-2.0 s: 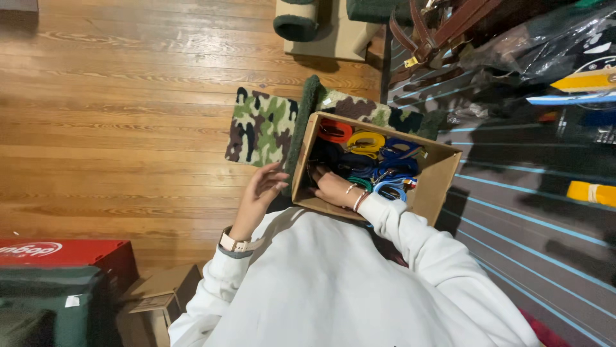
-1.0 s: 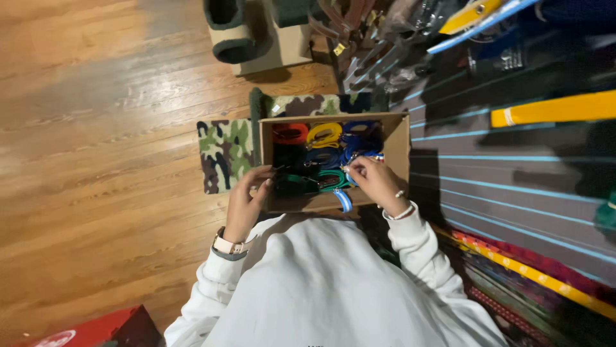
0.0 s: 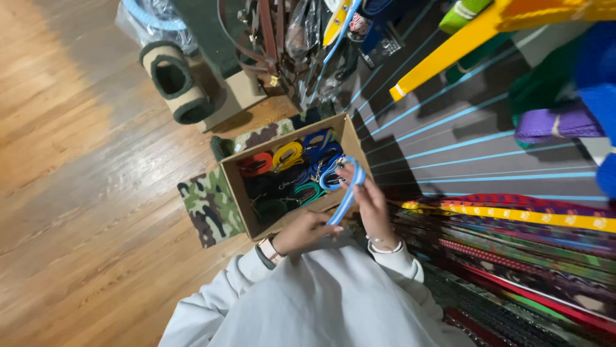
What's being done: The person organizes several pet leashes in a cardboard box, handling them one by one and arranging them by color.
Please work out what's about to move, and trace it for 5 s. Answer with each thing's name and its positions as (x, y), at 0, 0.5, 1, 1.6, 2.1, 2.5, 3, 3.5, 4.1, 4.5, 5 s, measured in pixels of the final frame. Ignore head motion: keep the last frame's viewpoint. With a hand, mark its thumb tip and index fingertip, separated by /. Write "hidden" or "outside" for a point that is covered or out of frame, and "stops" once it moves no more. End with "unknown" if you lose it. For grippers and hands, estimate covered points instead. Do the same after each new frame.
light blue leash with white stripe: (348, 196) (339, 202) (331, 190) (330, 178) (329, 182) (304, 183) (330, 180) (327, 188) (305, 185) (321, 181) (317, 180)
left hand: (341, 230)/(337, 236) (325, 192)/(336, 185) (320, 174)/(335, 160) (314, 210)/(305, 185) (320, 204)/(318, 204) (295, 160)/(310, 152) (325, 223)/(302, 219) (320, 216)/(313, 230) (305, 164)/(317, 155) (301, 199)/(302, 194) (304, 210)/(296, 212)
right hand: (354, 184)/(347, 164) (375, 190)/(340, 219) (345, 175)/(324, 205) (352, 148)/(337, 153) (361, 149)/(343, 181) (313, 168)/(296, 195) (349, 146)/(331, 162) (346, 153)/(330, 179) (315, 169)/(300, 199) (334, 150)/(319, 162) (337, 143)/(320, 159)

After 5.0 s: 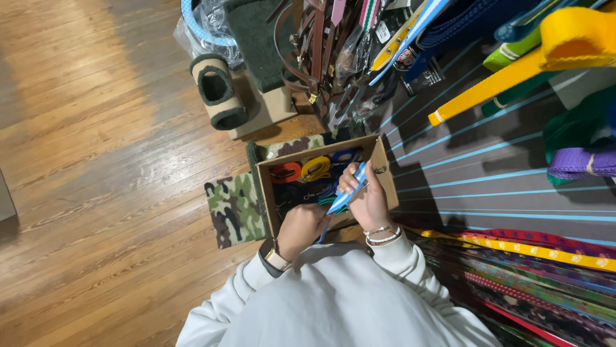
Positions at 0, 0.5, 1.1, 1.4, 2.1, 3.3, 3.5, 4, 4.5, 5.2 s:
light blue leash with white stripe: (348, 193) (346, 195) (331, 197) (341, 182) (335, 199) (305, 204) (301, 205) (288, 193) (294, 193) (284, 206)
left hand: (331, 220)/(323, 221) (333, 211)/(333, 211) (325, 179)/(326, 180) (332, 220)/(312, 208) (323, 205)/(333, 179) (317, 234)/(306, 176) (315, 227)/(308, 189) (302, 212)/(280, 182) (288, 216)/(268, 180) (251, 219)/(244, 205)
right hand: (372, 160)/(354, 173) (368, 167)/(346, 196) (348, 165)/(321, 182) (350, 158)/(344, 165) (355, 171)/(327, 204) (307, 226)/(310, 224) (309, 223)/(315, 223) (299, 213)/(295, 174) (312, 208)/(296, 182) (300, 215)/(290, 195)

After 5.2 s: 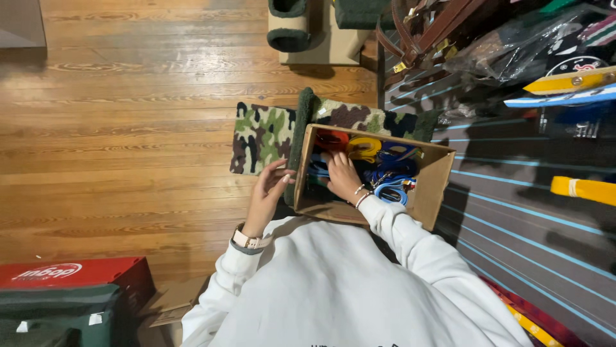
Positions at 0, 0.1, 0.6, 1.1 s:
light blue leash with white stripe: (320, 169) (317, 170) (320, 167) (332, 169)
left hand: (289, 178)/(286, 160) (289, 179)/(286, 160) (298, 176)/(294, 157) (322, 178)/(323, 172)
right hand: (329, 182)/(328, 159) (320, 180)/(320, 160) (313, 186)/(318, 157) (367, 216)/(371, 196)

